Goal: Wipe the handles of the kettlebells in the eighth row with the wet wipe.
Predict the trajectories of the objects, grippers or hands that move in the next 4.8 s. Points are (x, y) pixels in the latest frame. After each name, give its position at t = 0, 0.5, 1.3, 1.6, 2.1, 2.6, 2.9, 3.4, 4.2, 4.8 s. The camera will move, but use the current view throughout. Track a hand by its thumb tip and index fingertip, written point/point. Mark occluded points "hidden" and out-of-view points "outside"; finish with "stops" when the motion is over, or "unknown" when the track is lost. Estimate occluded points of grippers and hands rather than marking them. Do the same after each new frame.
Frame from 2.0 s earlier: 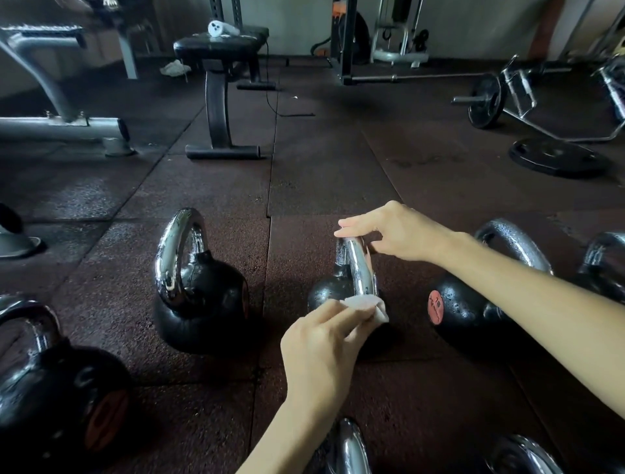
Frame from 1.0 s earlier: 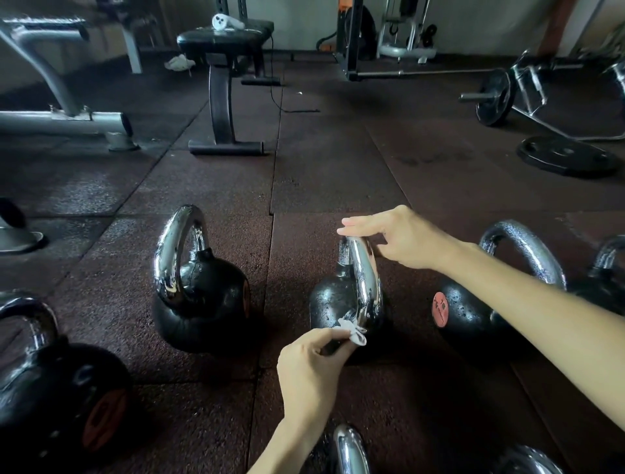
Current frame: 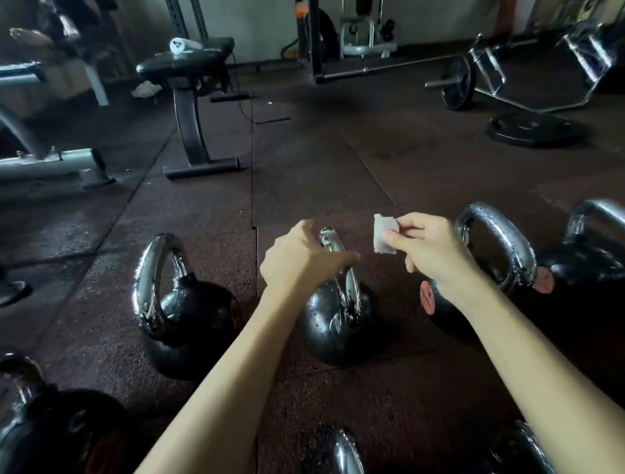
white wet wipe: (385, 235) (319, 261) (256, 284) (258, 295) (293, 347) (353, 259) (383, 243) (320, 227) (338, 244) (341, 235)
black kettlebell with chrome handle: (340, 301) (318, 297) (281, 309) (281, 311) (288, 305) (318, 303) (340, 302) (323, 302) (342, 303) (352, 305)
left hand: (377, 237)/(319, 229) (296, 267)/(288, 256) (248, 271)/(259, 261) (251, 272)/(264, 264) (253, 270)/(265, 267) (301, 247)/(301, 254) (346, 245)/(325, 250) (310, 232)/(317, 231) (338, 241)/(338, 250) (346, 231)/(347, 235)
right hand: (385, 232)/(386, 232) (316, 255)/(319, 262) (264, 289)/(259, 278) (269, 299)/(265, 289) (305, 339)/(292, 338) (356, 255)/(352, 249) (388, 243)/(387, 236) (324, 232)/(322, 221) (361, 278)/(369, 231) (363, 271)/(368, 227)

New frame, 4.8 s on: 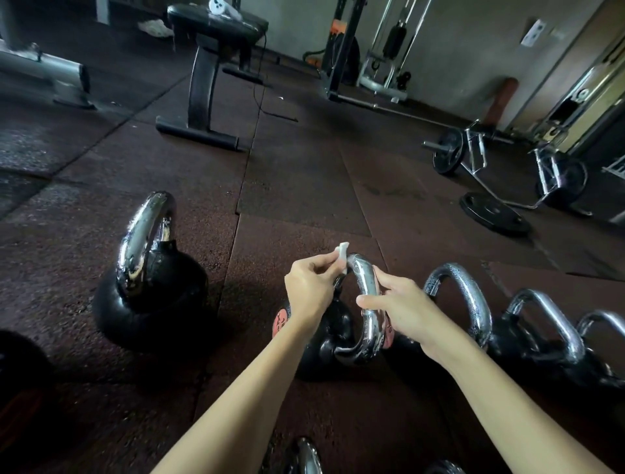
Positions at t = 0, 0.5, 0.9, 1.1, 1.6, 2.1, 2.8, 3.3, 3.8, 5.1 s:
white wet wipe: (343, 254) (361, 266) (365, 312) (373, 320) (329, 329) (327, 251) (379, 280) (274, 295) (263, 309) (254, 257)
black kettlebell with chrome handle: (337, 323) (332, 324) (337, 316) (334, 312) (322, 314) (313, 315) (313, 315) (276, 314) (274, 312) (267, 309)
left hand: (349, 253)/(347, 256) (356, 272)/(356, 264) (362, 318)/(361, 306) (363, 332)/(365, 319) (323, 333)/(325, 326) (318, 267)/(325, 251) (340, 283)/(316, 241) (268, 282)/(254, 246) (262, 303)/(249, 250) (251, 302)/(241, 253)
right hand: (356, 294)/(368, 255) (364, 298)/(361, 259) (372, 297)/(375, 264) (372, 294)/(373, 265) (342, 283)/(349, 252) (342, 271)/(338, 249) (382, 284)/(387, 278) (280, 297)/(281, 291) (261, 313)/(259, 318) (244, 265)/(251, 257)

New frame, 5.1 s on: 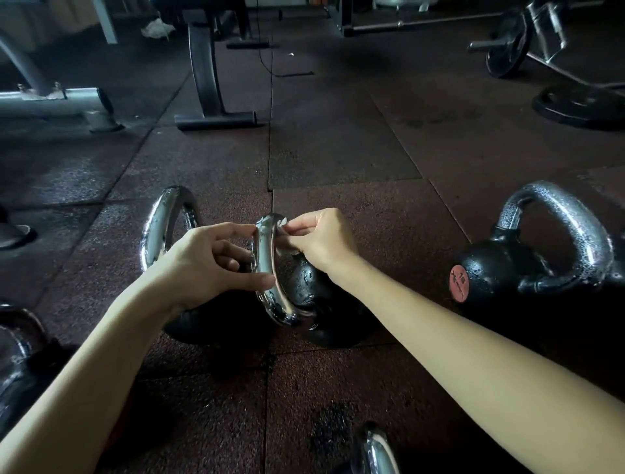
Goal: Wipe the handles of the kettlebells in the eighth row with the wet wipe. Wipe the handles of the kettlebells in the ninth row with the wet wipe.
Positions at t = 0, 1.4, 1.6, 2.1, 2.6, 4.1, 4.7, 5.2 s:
white wet wipe: (283, 233) (397, 205) (417, 202) (481, 209) outside (555, 193) (556, 215) (526, 218)
black kettlebell with chrome handle: (312, 283) (356, 279) (367, 280) stops
black kettlebell with chrome handle: (522, 257) (522, 257) (522, 257) (522, 257) (522, 257) (582, 271) (594, 282) (610, 284)
left hand: (281, 284)/(264, 232) (374, 247)/(339, 199) (414, 257)/(371, 203) (432, 202)/(434, 194) (594, 237)/(553, 247) (620, 249)/(595, 260) outside/(565, 288) outside/(559, 289)
right hand: (275, 243)/(281, 233) (390, 213)/(399, 204) (410, 210)/(418, 201) (470, 217)/(485, 211) outside (566, 194)/(551, 193) (569, 207)/(552, 215) (533, 222)/(518, 216)

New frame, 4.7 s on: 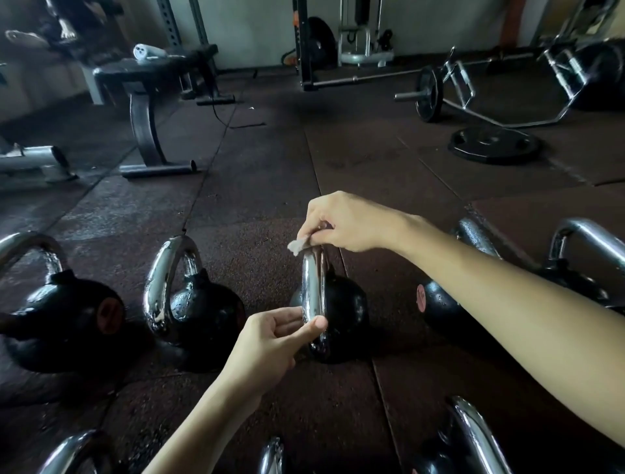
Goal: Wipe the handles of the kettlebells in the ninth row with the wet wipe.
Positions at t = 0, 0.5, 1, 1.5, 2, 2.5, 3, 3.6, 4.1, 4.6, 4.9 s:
white wet wipe: (299, 245) (325, 248) (349, 222) (323, 235) (331, 255) (334, 270) (334, 287) (330, 318) (328, 237) (373, 225) (361, 239)
black kettlebell with chrome handle: (328, 301) (327, 302) (337, 292) (337, 294) (337, 294) (337, 294) (337, 294) (337, 294) (337, 294) (337, 294) (338, 288)
left hand: (321, 314)/(314, 307) (328, 317)/(315, 308) (349, 261)/(332, 282) (320, 233)/(319, 240) (340, 259)/(338, 251) (346, 272)/(339, 261) (350, 297)/(333, 285) (342, 316)/(332, 319) (322, 242)/(322, 232) (355, 228)/(317, 220) (348, 237)/(335, 242)
right hand: (309, 239)/(297, 245) (331, 251)/(319, 247) (358, 225)/(354, 225) (351, 221)/(345, 216) (353, 229)/(328, 222) (362, 230)/(329, 222) (371, 229)/(333, 216) (375, 240)/(332, 220) (358, 246)/(335, 224) (380, 226)/(385, 226) (363, 229)/(370, 234)

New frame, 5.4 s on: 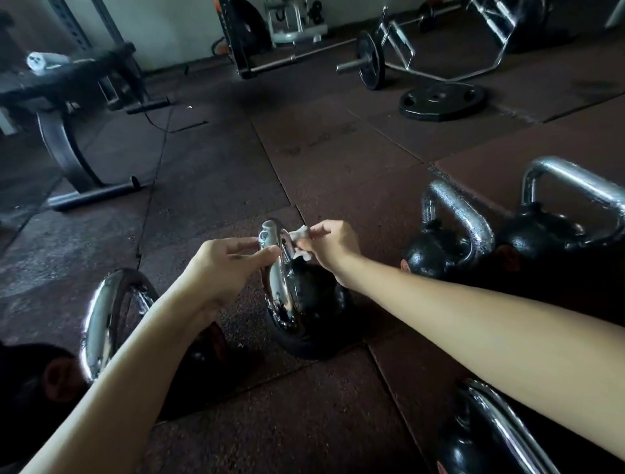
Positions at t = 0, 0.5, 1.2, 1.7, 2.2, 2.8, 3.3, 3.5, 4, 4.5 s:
white wet wipe: (300, 241) (270, 237) (220, 261) (246, 322) (288, 252) (337, 211) (231, 232) (245, 251) (326, 236) (353, 219)
black kettlebell with chrome handle: (305, 293) (286, 298) (260, 309) (263, 306) (283, 300) (313, 296) (313, 296) (313, 294) (347, 286) (361, 285)
left hand: (279, 243)/(267, 239) (254, 262)/(248, 254) (215, 284)/(223, 274) (219, 282)/(228, 273) (242, 264)/(237, 259) (296, 205)/(308, 229) (224, 236)/(228, 233) (237, 248)/(239, 248) (323, 226)/(321, 229) (350, 205)/(356, 219)
right hand: (293, 237)/(301, 240) (263, 236)/(272, 233) (229, 279)/(229, 260) (257, 335)/(255, 322) (289, 255)/(292, 244) (348, 220)/(346, 209) (276, 246)/(291, 203) (288, 260)/(294, 205) (368, 253)/(365, 202) (382, 242)/(375, 205)

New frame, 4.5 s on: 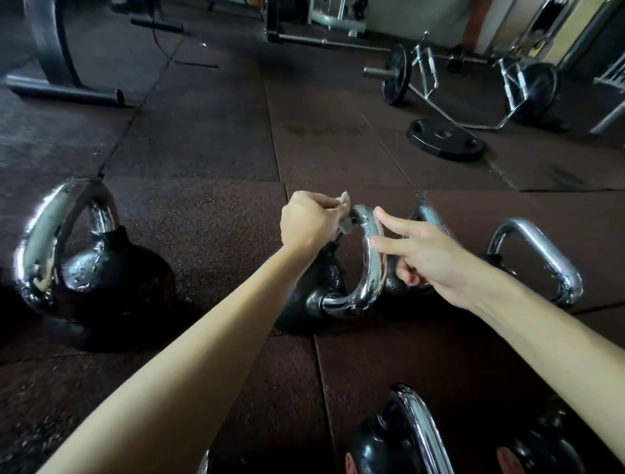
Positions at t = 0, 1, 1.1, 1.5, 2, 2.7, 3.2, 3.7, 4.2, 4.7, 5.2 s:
white wet wipe: (345, 212) (362, 229) (360, 247) (329, 277) (257, 217) (359, 204) (320, 247) (221, 282) (201, 298) (205, 288) (196, 248)
black kettlebell with chrome handle: (332, 276) (324, 269) (323, 268) (320, 266) (282, 269) (291, 275) (274, 269) (242, 271) (213, 276) (221, 274) (214, 274)
left hand: (347, 198)/(347, 213) (365, 229)/(361, 228) (357, 256)/(354, 252) (322, 285)/(322, 276) (252, 218)/(258, 219) (316, 206)/(300, 209) (275, 221)/(253, 210) (211, 241)/(196, 227) (170, 259)/(157, 245) (178, 248)/(159, 238) (170, 254)/(150, 244)
right hand: (368, 241)/(372, 205) (370, 229)/(362, 202) (365, 227)/(360, 200) (357, 228)/(356, 200) (284, 206)/(292, 175) (363, 203)/(368, 194) (319, 239)/(325, 233) (216, 285)/(221, 272) (206, 299)/(195, 289) (191, 286)/(188, 275) (185, 253)/(192, 240)

